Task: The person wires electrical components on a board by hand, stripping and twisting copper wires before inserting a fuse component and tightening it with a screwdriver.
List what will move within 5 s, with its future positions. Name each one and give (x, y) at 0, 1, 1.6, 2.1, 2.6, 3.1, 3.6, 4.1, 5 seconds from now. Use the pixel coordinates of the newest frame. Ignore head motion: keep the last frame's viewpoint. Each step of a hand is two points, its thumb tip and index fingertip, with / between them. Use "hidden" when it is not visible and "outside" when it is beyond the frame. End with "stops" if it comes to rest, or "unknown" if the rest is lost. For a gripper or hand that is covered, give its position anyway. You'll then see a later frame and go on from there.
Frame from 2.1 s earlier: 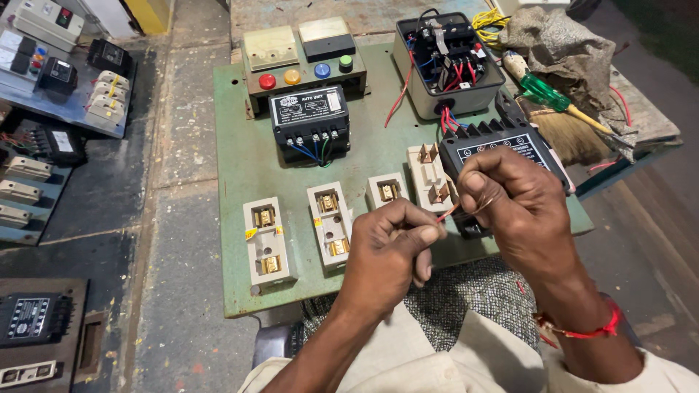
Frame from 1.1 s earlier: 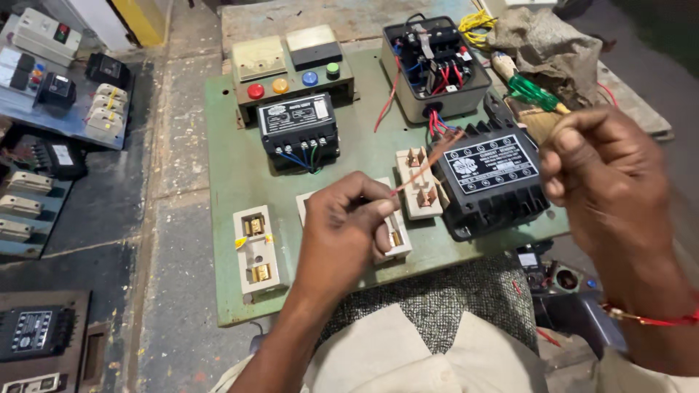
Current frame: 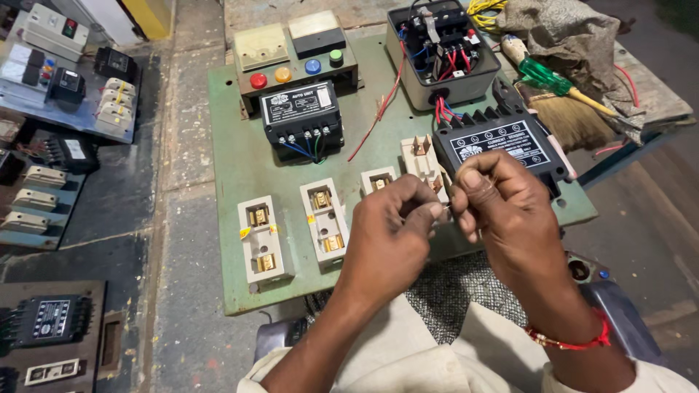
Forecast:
thin bare copper wire strands: (450, 202) (434, 238) (430, 216) (439, 226) (437, 225) (446, 229) (456, 220) (456, 251) (468, 255)
left hand: (434, 209)/(436, 217) (414, 210)/(420, 215) (428, 221)/(432, 228) (431, 223)/(435, 234) (431, 227)/(438, 234) (437, 233)/(444, 237) (434, 237)/(439, 246) (439, 257)/(451, 265) (444, 265)/(458, 259)
right hand: (471, 174)/(463, 179) (465, 205)/(455, 206) (447, 212)/(437, 203) (452, 211)/(440, 207) (448, 217)/(439, 213) (463, 216)/(453, 215) (483, 221)/(477, 207) (464, 251)/(461, 240) (491, 264)/(465, 248)

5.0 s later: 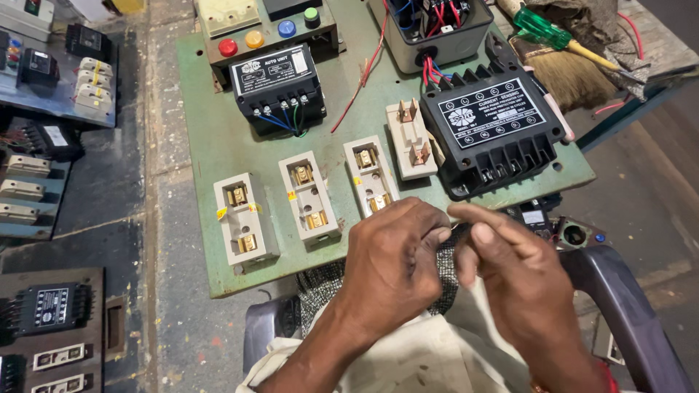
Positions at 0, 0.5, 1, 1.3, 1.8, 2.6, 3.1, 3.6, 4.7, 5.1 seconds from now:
thin bare copper wire strands: (454, 224) (458, 233) (467, 231) (462, 232) (468, 225) (477, 235) (467, 236) (468, 234) (480, 235) (485, 236)
left hand: (428, 235)/(442, 229) (422, 242)/(440, 226) (430, 250)/(444, 239) (432, 252)/(438, 236) (441, 251)/(449, 240) (444, 240)/(444, 234) (444, 250)/(445, 246) (452, 263)/(451, 257) (430, 253)/(444, 243) (461, 256)/(476, 222)
right hand: (479, 232)/(452, 216) (480, 237)/(469, 259) (514, 227)/(488, 240) (472, 234)/(467, 264) (493, 223)/(460, 228) (515, 227)/(521, 264) (479, 240)/(477, 260) (489, 230)/(465, 237) (521, 216)/(527, 255) (502, 226)/(496, 263)

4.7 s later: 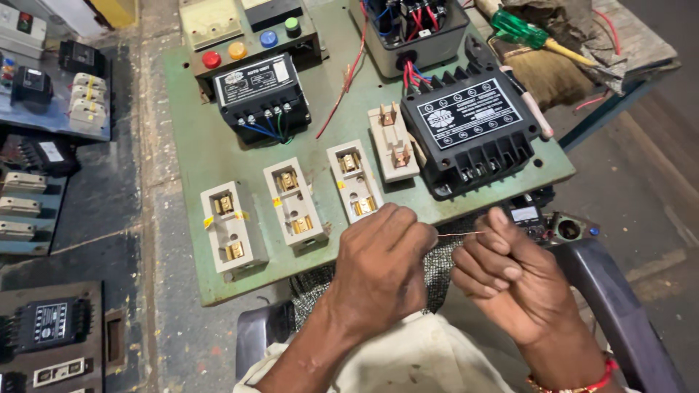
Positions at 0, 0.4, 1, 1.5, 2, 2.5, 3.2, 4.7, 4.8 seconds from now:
thin bare copper wire strands: (459, 234) (463, 234) (439, 235) (439, 240) (449, 246) (440, 245) (435, 238) (430, 226) (432, 227)
left hand: (411, 253)/(422, 243) (438, 254)/(449, 220) (422, 235)/(425, 244) (427, 241)/(422, 244) (430, 247)/(429, 248) (424, 244)/(426, 248) (420, 239)/(415, 245) (410, 228)/(406, 239) (413, 227)/(406, 239)
right hand: (500, 213)/(507, 251) (482, 223)/(479, 260) (494, 237)/(484, 209) (463, 253)/(444, 250) (465, 230)/(459, 240) (451, 245)/(464, 227) (439, 249)/(458, 230) (441, 239)/(460, 221) (452, 238)/(461, 228)

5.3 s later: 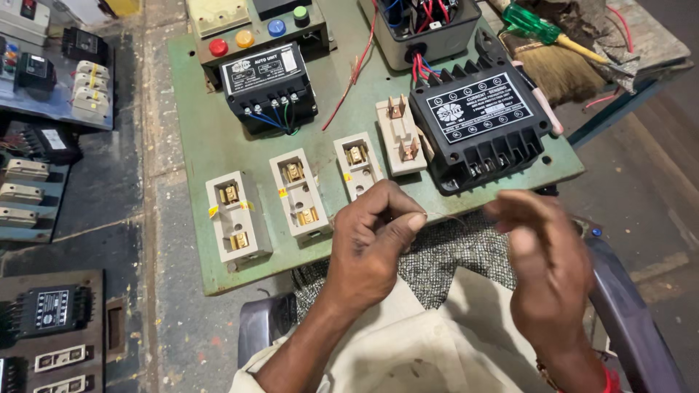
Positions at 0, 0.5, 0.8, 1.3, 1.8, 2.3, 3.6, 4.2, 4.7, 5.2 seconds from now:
short red wire with stripped copper end: (342, 99) (342, 99) (342, 99) (342, 99) (323, 111) (304, 97) (335, 116) (343, 124) (350, 138) (357, 162)
thin bare copper wire strands: (442, 219) (453, 228) (445, 241) (314, 158) (279, 113) hidden (317, 133) hidden hidden hidden
red wire with hooked end: (371, 39) (371, 39) (371, 39) (371, 39) (353, 38) (340, 36) (366, 61) stops
left hand: (422, 216)/(414, 227) (433, 230)/(428, 237) (431, 235)/(430, 240) (308, 163)/(309, 174) (278, 126)/(278, 131) (276, 116)/(286, 128) (330, 140)/(341, 143) (342, 145)/(349, 145) (348, 155)/(357, 153) (361, 164)/(371, 169)
right hand: (512, 230)/(503, 200) (496, 229)/(480, 250) (466, 246)/(480, 223) (356, 105)/(370, 153) (324, 92)/(329, 86) (335, 81)/(344, 86) (351, 97)/(346, 96) (371, 107)/(363, 107) (383, 117)/(375, 116) (372, 129)/(370, 131)

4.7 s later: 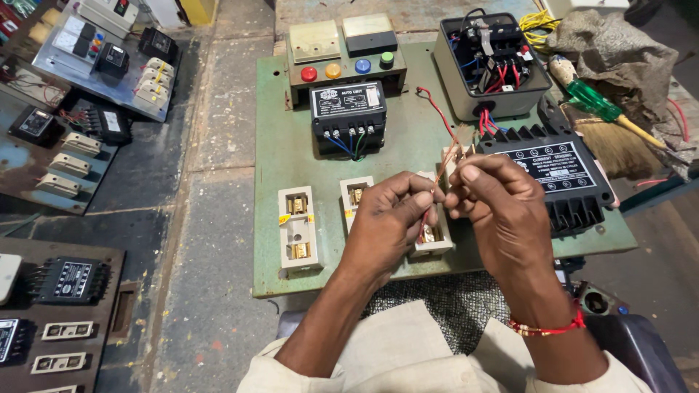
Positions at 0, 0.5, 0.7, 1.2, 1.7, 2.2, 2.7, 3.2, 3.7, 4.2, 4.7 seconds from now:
short red wire with stripped copper end: (437, 182) (441, 205) (439, 226) (440, 230) (435, 138) (437, 151) stops
thin bare copper wire strands: hidden hidden hidden hidden hidden (500, 194) (512, 212) (527, 206) (524, 216) (536, 233) (522, 248)
left hand: (431, 197)/(441, 197) (441, 207)/(450, 214) (449, 214)/(453, 224) (449, 222)/(453, 234) (425, 134)/(428, 122) (497, 194)/(495, 210) (507, 228)/(504, 240) (512, 216)/(522, 233) (523, 239)/(527, 262) (528, 256)/(529, 283) (520, 269)/(518, 293)
right hand: (475, 170)/(465, 167) (467, 180)/(463, 181) (467, 176)/(462, 182) (503, 142)/(500, 144) (555, 142)/(552, 146) (521, 201)/(512, 196) (543, 208)/(532, 206) (556, 210)/(553, 206) (553, 217)/(549, 211) (583, 263)/(550, 213) (538, 248)/(525, 239)

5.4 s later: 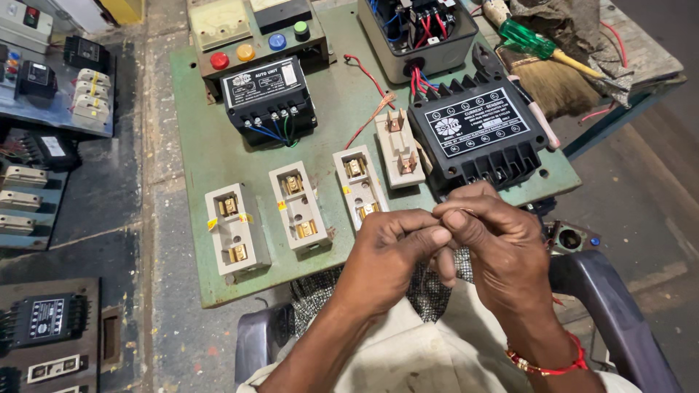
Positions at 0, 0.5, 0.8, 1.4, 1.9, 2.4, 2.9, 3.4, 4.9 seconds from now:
thin bare copper wire strands: (442, 223) (442, 231) (444, 237) (449, 239) (460, 227) (464, 230) (464, 230) (461, 238) (448, 237)
left hand: (446, 234)/(458, 243) (448, 237)/(462, 251) (451, 245)/(459, 259) (456, 246)/(460, 267) (451, 240)/(453, 264) (435, 251)/(438, 270) (418, 242)/(411, 217) (456, 254)/(462, 243) (445, 240)/(453, 254)
right hand: (455, 218)/(444, 210) (456, 224)/(446, 218) (459, 228)/(445, 222) (465, 228)/(455, 225) (486, 208)/(481, 211) (510, 200)/(506, 208) (508, 208)/(504, 211) (474, 231)/(468, 233) (462, 237)/(452, 227)

